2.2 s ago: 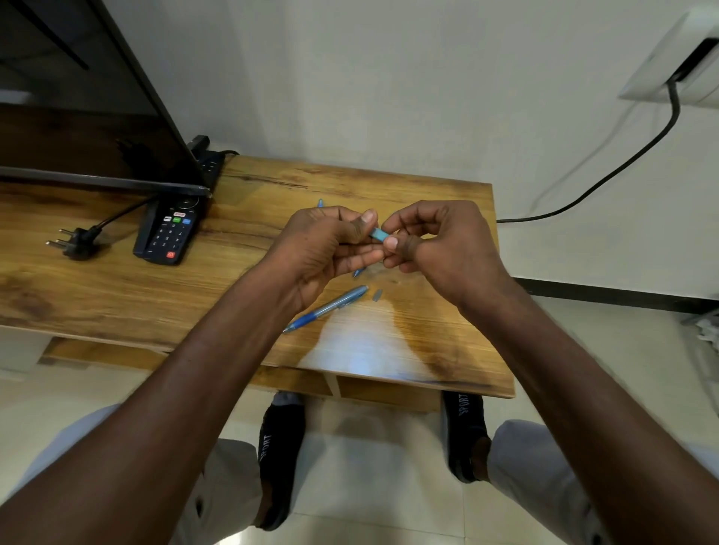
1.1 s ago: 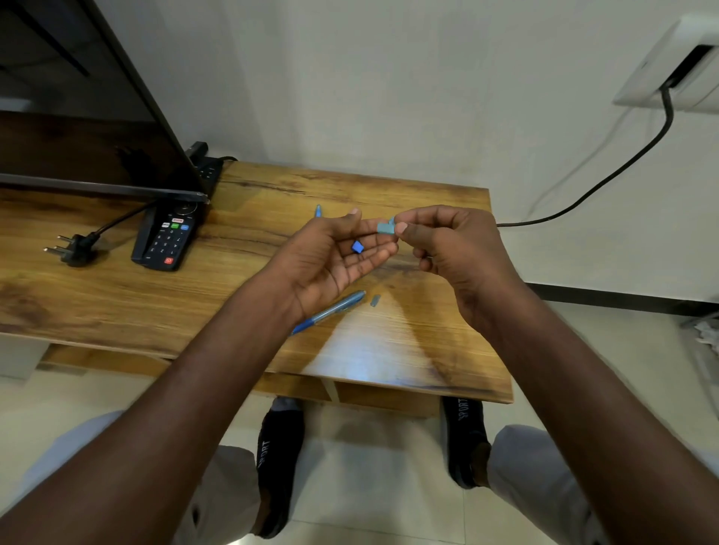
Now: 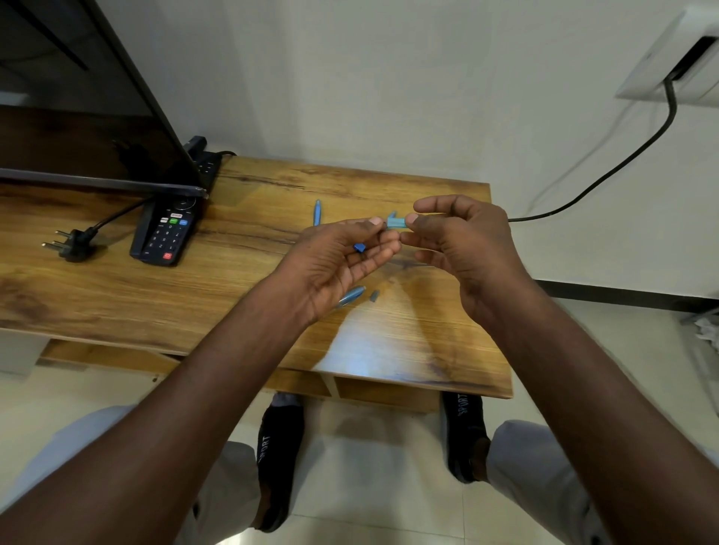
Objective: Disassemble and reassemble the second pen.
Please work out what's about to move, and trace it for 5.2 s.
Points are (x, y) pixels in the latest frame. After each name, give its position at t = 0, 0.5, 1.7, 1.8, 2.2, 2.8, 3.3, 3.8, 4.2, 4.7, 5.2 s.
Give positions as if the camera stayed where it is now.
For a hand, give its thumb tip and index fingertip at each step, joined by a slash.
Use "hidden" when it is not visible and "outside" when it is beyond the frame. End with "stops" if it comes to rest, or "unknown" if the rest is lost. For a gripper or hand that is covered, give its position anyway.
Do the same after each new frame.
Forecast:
teal pencil lead case: (397, 222) (393, 234) (398, 248) (399, 249) (399, 246) (401, 229) (390, 228) (385, 237) (385, 240) stops
small blue lead case cap: (359, 247) (348, 239) (337, 219) (342, 216) (344, 210) (356, 197) (361, 208) (368, 212) (368, 215) (369, 217) (372, 230)
left hand: (379, 230)/(384, 230) (368, 216)/(368, 221) (340, 197)/(345, 203) (339, 197)/(343, 200) (345, 197)/(357, 184) (353, 200)/(362, 191) (360, 202)/(363, 208) (366, 206)/(369, 214) (367, 207)/(369, 214) (366, 210)/(369, 217) (371, 223)/(372, 227)
right hand: (410, 219)/(416, 208) (399, 237)/(396, 227) (404, 249)/(390, 234) (403, 247)/(389, 232) (403, 242)/(389, 227) (408, 227)/(394, 212) (397, 230)/(385, 219) (396, 237)/(383, 227) (394, 237)/(385, 228) (392, 238)/(382, 228) (395, 246)/(383, 224)

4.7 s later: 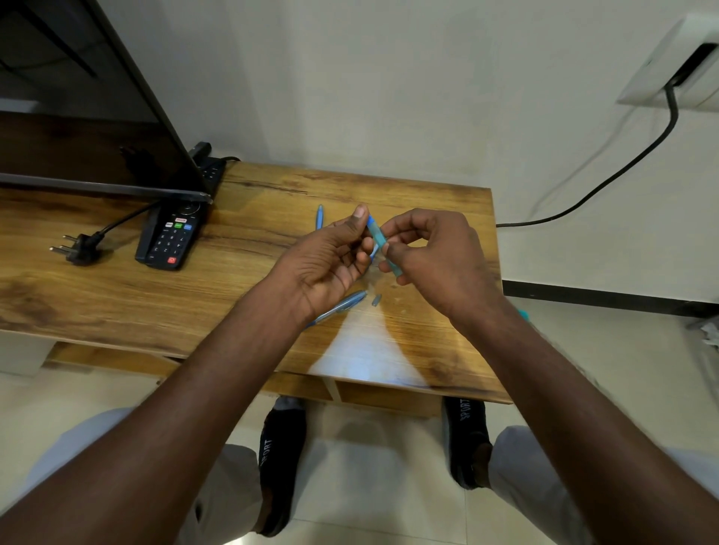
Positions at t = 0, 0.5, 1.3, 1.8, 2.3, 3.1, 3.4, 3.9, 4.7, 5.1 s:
teal pencil lead case: (385, 247) (384, 248) (425, 285) (429, 285) stops
small blue lead case cap: (371, 222) (373, 235) (416, 258) (422, 262) hidden hidden (424, 261) stops
blue mechanical pencil: (335, 309) (335, 309) (335, 309) (335, 309) (335, 309) (335, 309) (335, 309) (359, 302) (364, 259) (363, 262)
left hand: (367, 215)/(370, 222) (373, 228)/(374, 232) (355, 208)/(380, 232) (340, 192)/(380, 233) (371, 194)/(393, 242) (380, 203)/(400, 247) (367, 242)/(362, 261) (361, 312)/(348, 296) (379, 250)/(386, 226) (378, 251)/(386, 231)
right hand: (394, 243)/(384, 233) (396, 251)/(384, 229) (424, 268)/(418, 243) (431, 256)/(429, 245) (386, 233)/(387, 252) (381, 244)/(383, 249) (399, 234)/(402, 236) (401, 229)/(403, 232) (433, 187)/(428, 188) (427, 188)/(423, 193)

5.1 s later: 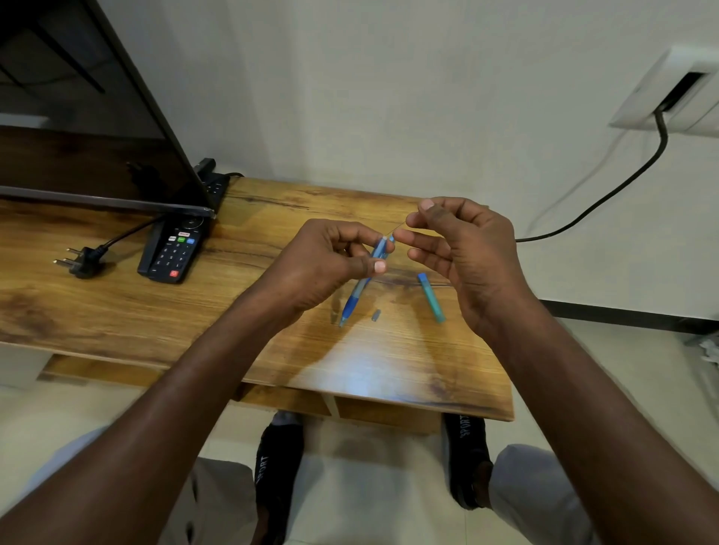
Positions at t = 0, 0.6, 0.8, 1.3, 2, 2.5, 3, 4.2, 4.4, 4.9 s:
blue mechanical pencil: (364, 280) (364, 281) (364, 283) (360, 286) (336, 290) (347, 283) (360, 258) (369, 270) (369, 270) (363, 264)
small translucent pencil cap: (375, 315) (375, 315) (375, 315) (375, 315) hidden hidden hidden (405, 226) (404, 227) (395, 216)
left hand: (378, 267)/(386, 247) (379, 269)/(388, 246) (381, 272)/(388, 248) (382, 273)/(385, 257) (364, 268)/(357, 255) (364, 252)/(374, 239) (367, 238)/(383, 221) (387, 252)/(392, 240) (383, 252)/(391, 241) (376, 237)/(390, 239)
right hand: (426, 206)/(422, 211) (425, 207)/(420, 211) (418, 212)/(415, 217) (398, 225)/(392, 237) (373, 308)/(372, 299) (384, 292)/(377, 293) (421, 220)/(409, 212) (420, 218)/(411, 206) (415, 223)/(405, 209) (400, 229)/(402, 208)

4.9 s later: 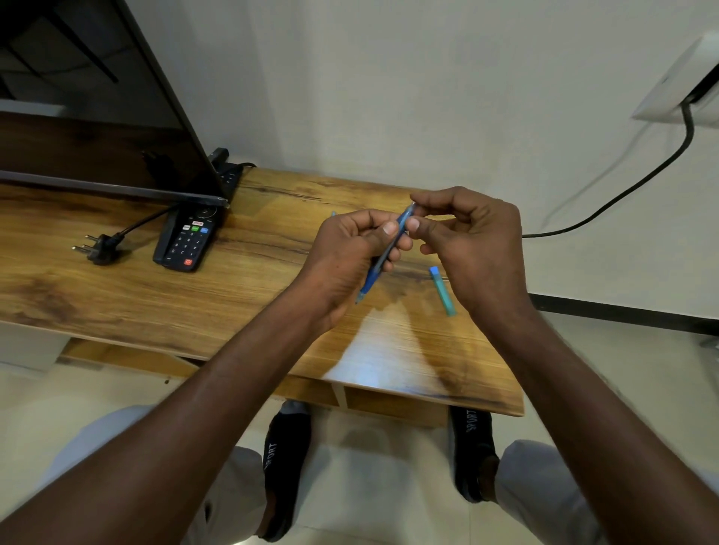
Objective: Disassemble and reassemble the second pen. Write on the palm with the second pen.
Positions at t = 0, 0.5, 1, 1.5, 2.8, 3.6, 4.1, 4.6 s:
blue mechanical pencil: (385, 253) (388, 247) (394, 245) (406, 244) (460, 222) (468, 216) stops
small translucent pencil cap: (410, 208) (413, 199) (417, 196) (429, 201) (503, 181) (512, 172) (521, 172) (520, 172)
left hand: (390, 229)/(404, 231) (395, 224)/(398, 221) (396, 226)/(398, 225) (401, 240)/(407, 233) (391, 238)/(388, 244) (388, 244)/(393, 255) (390, 228)/(417, 268) (392, 228)/(422, 269)
right hand: (414, 221)/(417, 200) (417, 218)/(424, 194) (414, 219)/(421, 196) (427, 210)/(433, 188) (503, 175)/(469, 185) (508, 166)/(469, 170) (516, 165)/(477, 165) (513, 165)/(479, 163)

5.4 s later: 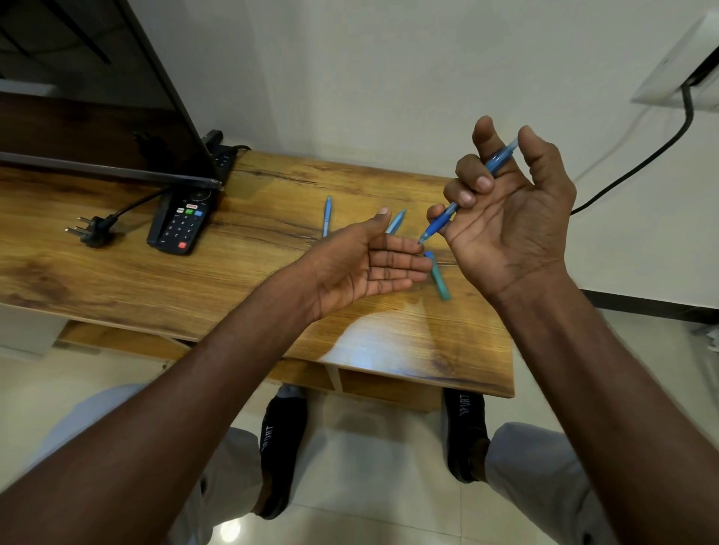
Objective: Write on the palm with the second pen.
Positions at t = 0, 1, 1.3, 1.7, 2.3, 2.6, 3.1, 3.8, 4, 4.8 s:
small translucent pencil cap: (515, 144) (519, 143) (513, 149) (519, 144) (522, 153) (527, 154) (529, 153) (534, 157) (534, 157) (526, 169)
left hand: (389, 212)/(419, 253) (390, 213)/(420, 254) (390, 212)/(420, 254) (390, 215)/(421, 255) (402, 258)/(422, 249) (408, 261)/(425, 247) (410, 257)/(425, 246) (413, 249)/(426, 241) stops
right hand: (509, 140)/(471, 137) (512, 140)/(480, 139) (512, 140)/(477, 139) (517, 136)/(482, 135) (522, 140)/(494, 137) (524, 145)/(501, 139) (526, 148)/(501, 137) (531, 150)/(517, 143) (529, 152)/(515, 147) (519, 158)/(513, 162)

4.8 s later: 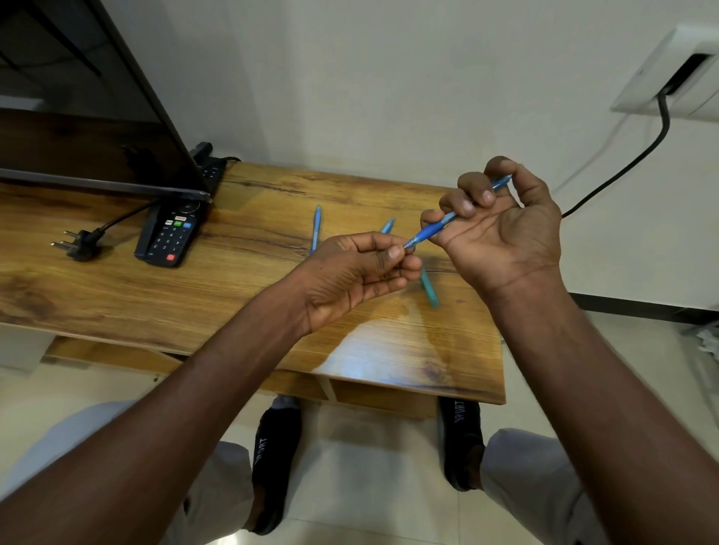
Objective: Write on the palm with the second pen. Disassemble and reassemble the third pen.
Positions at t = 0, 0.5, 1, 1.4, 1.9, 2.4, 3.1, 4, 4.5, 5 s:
blue mechanical pencil: (457, 211) (455, 211) (349, 238) (331, 239) (332, 228) (334, 216) (334, 216) hidden hidden hidden
blue mechanical pencil: (386, 227) (386, 227) (386, 227) (369, 250) (368, 247) (363, 255) (386, 258) (380, 241) (372, 240) (379, 235)
blue mechanical pencil: (316, 231) (316, 231) (316, 231) (316, 231) (321, 218) (328, 215) (328, 215) hidden hidden hidden
small translucent pencil cap: (509, 178) (501, 172) (369, 204) (336, 219) (335, 215) hidden hidden hidden hidden hidden
left hand: (398, 257)/(409, 251) (392, 228)/(409, 248) (343, 254)/(341, 256) (338, 256)/(328, 253) (335, 246)/(325, 242) (361, 227)/(358, 246) (389, 252)/(394, 258) (372, 242)/(377, 244) (366, 241)/(372, 246) (377, 239)/(388, 233)
right hand: (502, 167)/(495, 171) (497, 167)/(468, 157) (405, 223)/(399, 210) (385, 264)/(363, 242) (361, 272)/(363, 275) (360, 267)/(375, 262) (401, 209)/(401, 219) (394, 225)/(387, 234) (385, 225)/(386, 234) (389, 229)/(393, 234)

